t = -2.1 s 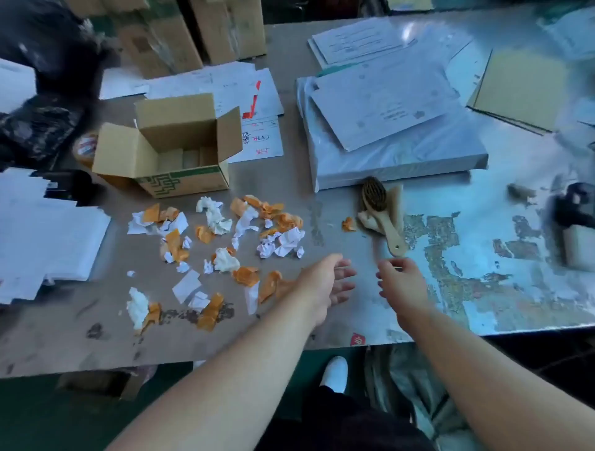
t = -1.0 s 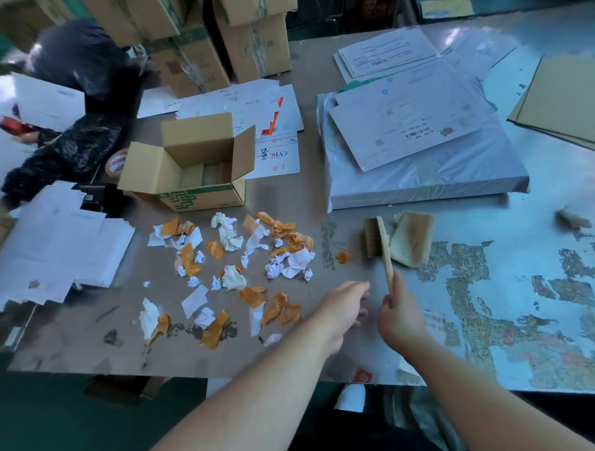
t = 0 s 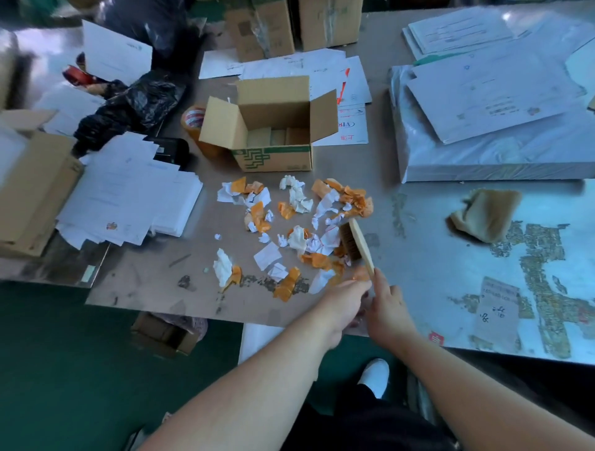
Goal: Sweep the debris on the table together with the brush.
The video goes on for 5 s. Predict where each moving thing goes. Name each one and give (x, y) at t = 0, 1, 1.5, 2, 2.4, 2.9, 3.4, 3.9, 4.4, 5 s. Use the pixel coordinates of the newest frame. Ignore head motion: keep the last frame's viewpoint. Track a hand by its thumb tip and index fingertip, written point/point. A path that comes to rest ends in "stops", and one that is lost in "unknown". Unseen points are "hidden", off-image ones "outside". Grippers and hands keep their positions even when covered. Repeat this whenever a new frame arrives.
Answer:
wooden hand brush: (360, 248) (384, 297) (349, 278) (381, 224) (393, 189) (365, 191) (351, 201) (392, 232) (354, 232) (377, 214)
left hand: (366, 278)/(376, 288) (387, 337)/(397, 334) (357, 313)/(369, 315) (392, 256)/(395, 251) (407, 218)/(408, 212) (388, 218)/(391, 213) (374, 228)/(378, 220) (412, 268)/(414, 261) (367, 266)/(372, 259) (397, 250)/(396, 242)
right hand: (371, 308)/(378, 269) (379, 342)/(390, 328) (355, 314)/(351, 314) (386, 263)/(385, 265) (399, 235)/(401, 229) (383, 235)/(382, 228) (371, 244)/(370, 240) (404, 285)/(400, 276) (364, 279)/(364, 272) (388, 266)/(387, 256)

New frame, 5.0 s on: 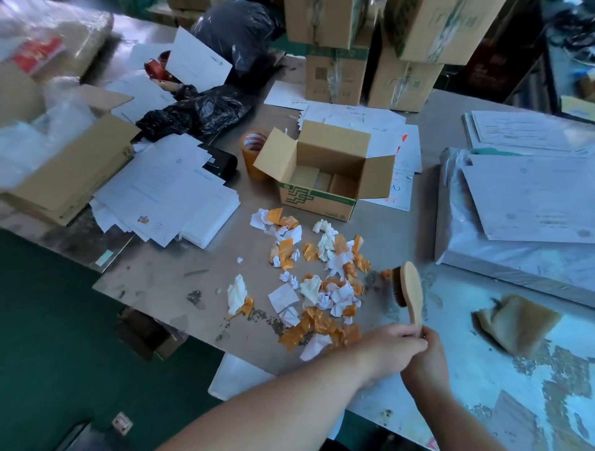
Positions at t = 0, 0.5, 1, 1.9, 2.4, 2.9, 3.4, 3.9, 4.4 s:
wooden hand brush: (411, 295) (385, 283) (389, 251) (354, 247) (328, 225) (331, 246) (310, 240) (260, 211) (271, 237)
pile of white and orange paper scraps: (311, 281) (310, 279) (304, 272) (299, 275) (299, 275) (302, 283) (306, 290) (307, 300) (304, 301)
left hand: (427, 343)/(424, 331) (396, 320)/(398, 315) (400, 286)/(403, 281) (375, 279)/(381, 271) (346, 250)/(347, 239) (335, 274)/(339, 270) (252, 282)/(257, 288) (195, 314)/(180, 294) (206, 317)/(180, 293)
right hand: (407, 349)/(408, 339) (383, 329)/(384, 325) (394, 286)/(392, 290) (377, 288)/(371, 277) (345, 259)/(341, 233) (346, 264)/(340, 254) (325, 259)/(321, 248) (274, 224)/(272, 215) (287, 253)/(284, 243)

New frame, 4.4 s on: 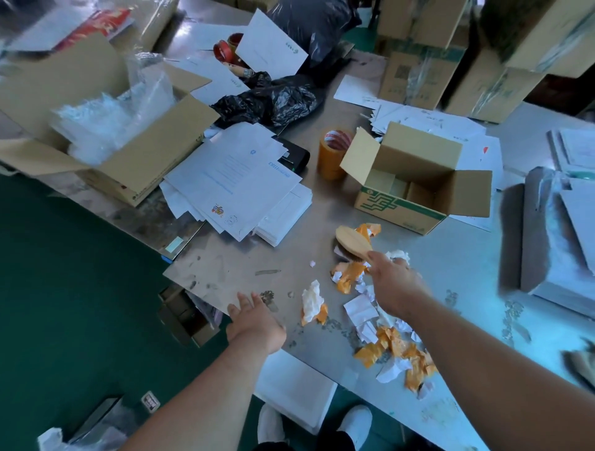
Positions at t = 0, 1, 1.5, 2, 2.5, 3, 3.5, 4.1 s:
wooden hand brush: (358, 246) (381, 230) (389, 268) (349, 267) (332, 284) (298, 310) (332, 325) (310, 261)
pile of white and orange paper scraps: (377, 316) (385, 314) (384, 324) (374, 311) (389, 317) (384, 328) (388, 327) (391, 317)
left hand: (278, 321)/(250, 292) (278, 327)/(250, 290) (277, 329)/(249, 290) (278, 329)/(250, 291) (277, 330)/(250, 290) (276, 329)/(251, 289) (267, 333)/(253, 289) (267, 332)/(252, 289)
right hand: (378, 267)/(370, 255) (397, 250)/(390, 238) (410, 295)/(396, 274) (370, 297)/(359, 274) (352, 322)/(346, 288) (322, 362)/(315, 319) (351, 374)/(347, 335) (328, 303)/(323, 269)

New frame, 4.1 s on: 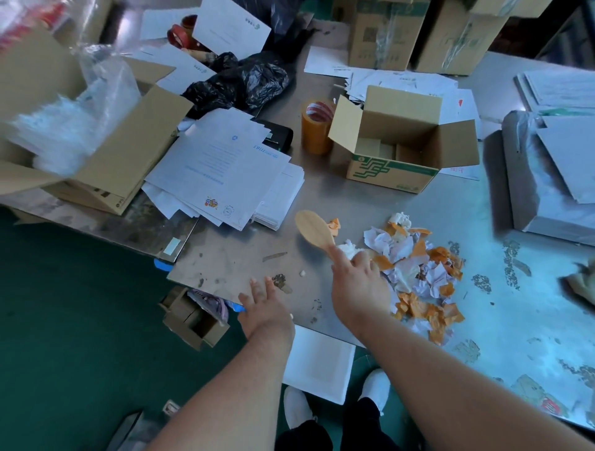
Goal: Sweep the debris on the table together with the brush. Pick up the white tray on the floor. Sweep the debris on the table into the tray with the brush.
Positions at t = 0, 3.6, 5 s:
wooden hand brush: (319, 234) (341, 363) (407, 354)
white foam tray: (316, 364) (321, 388) (363, 389)
pile of white and orange paper scraps: (409, 272) (402, 292) (435, 287)
left hand: (286, 313)/(263, 275) (315, 407)/(310, 408) (368, 402)/(364, 405)
right hand: (344, 271)/(333, 240) (379, 392)/(366, 364) (450, 379)/(436, 362)

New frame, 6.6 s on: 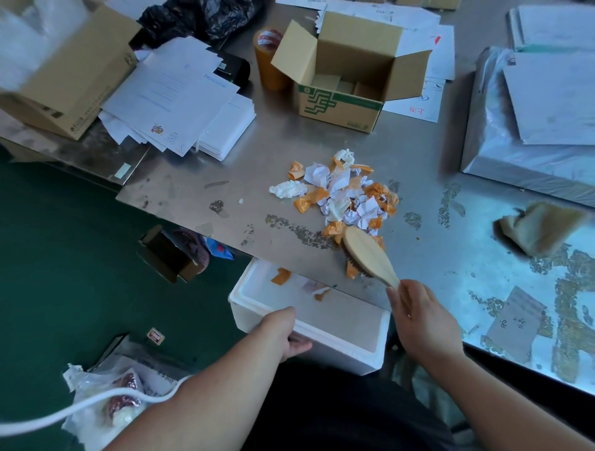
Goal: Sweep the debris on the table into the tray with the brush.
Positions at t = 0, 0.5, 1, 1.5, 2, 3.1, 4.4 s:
wooden hand brush: (374, 260) (366, 286) (343, 287) (348, 237) (335, 277) (324, 307) (282, 264)
white foam tray: (311, 314) (311, 316) (310, 316) (314, 314) (309, 313) (299, 315) (263, 297)
left hand: (301, 317)/(297, 325) (305, 319)/(300, 327) (305, 319)/(300, 328) (304, 316)/(300, 327) (301, 315)/(296, 323) (291, 318)/(286, 323) (261, 294)/(256, 304)
right hand: (391, 290)/(398, 299) (387, 314)/(395, 323) (369, 311)/(373, 312) (369, 253)/(379, 262) (357, 297)/(366, 302) (348, 327)/(356, 327) (297, 286)/(307, 297)

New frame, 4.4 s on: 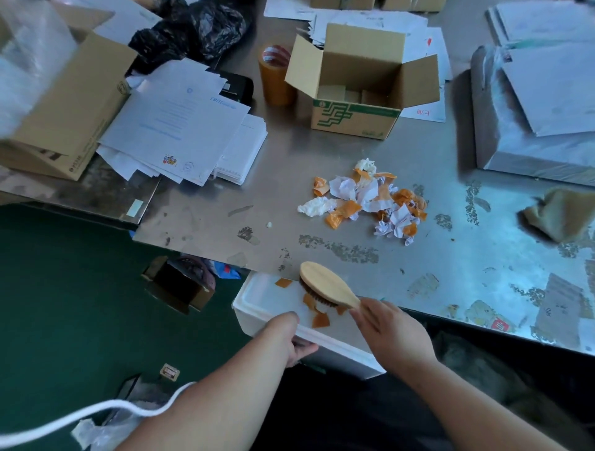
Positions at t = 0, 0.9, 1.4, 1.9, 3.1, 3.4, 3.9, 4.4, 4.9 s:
wooden hand brush: (333, 287) (325, 182) (318, 245) (328, 267) (330, 301) (327, 285) (324, 261) (356, 283) (423, 222)
white foam tray: (310, 323) (318, 312) (319, 311) (315, 317) (311, 323) (312, 323) (315, 321) (323, 323) (356, 323)
pile of white and orange paper scraps: (369, 201) (361, 195) (377, 201) (380, 201) (380, 201) (380, 201) (380, 201) (380, 201) (386, 196)
left hand: (308, 320)/(304, 331) (305, 314)/(307, 320) (306, 311)/(308, 321) (307, 319)/(307, 330) (313, 318)/(309, 330) (312, 316)/(311, 329) (310, 316)/(308, 331) (325, 314)/(322, 331) (351, 318)/(350, 331)
right hand: (356, 308)/(364, 317) (343, 189)/(357, 199) (340, 256)/(356, 266) (352, 282)/(368, 291) (354, 313)/(372, 320) (351, 303)/(361, 305) (345, 273)/(362, 287) (379, 303)/(397, 319) (447, 238)/(465, 258)

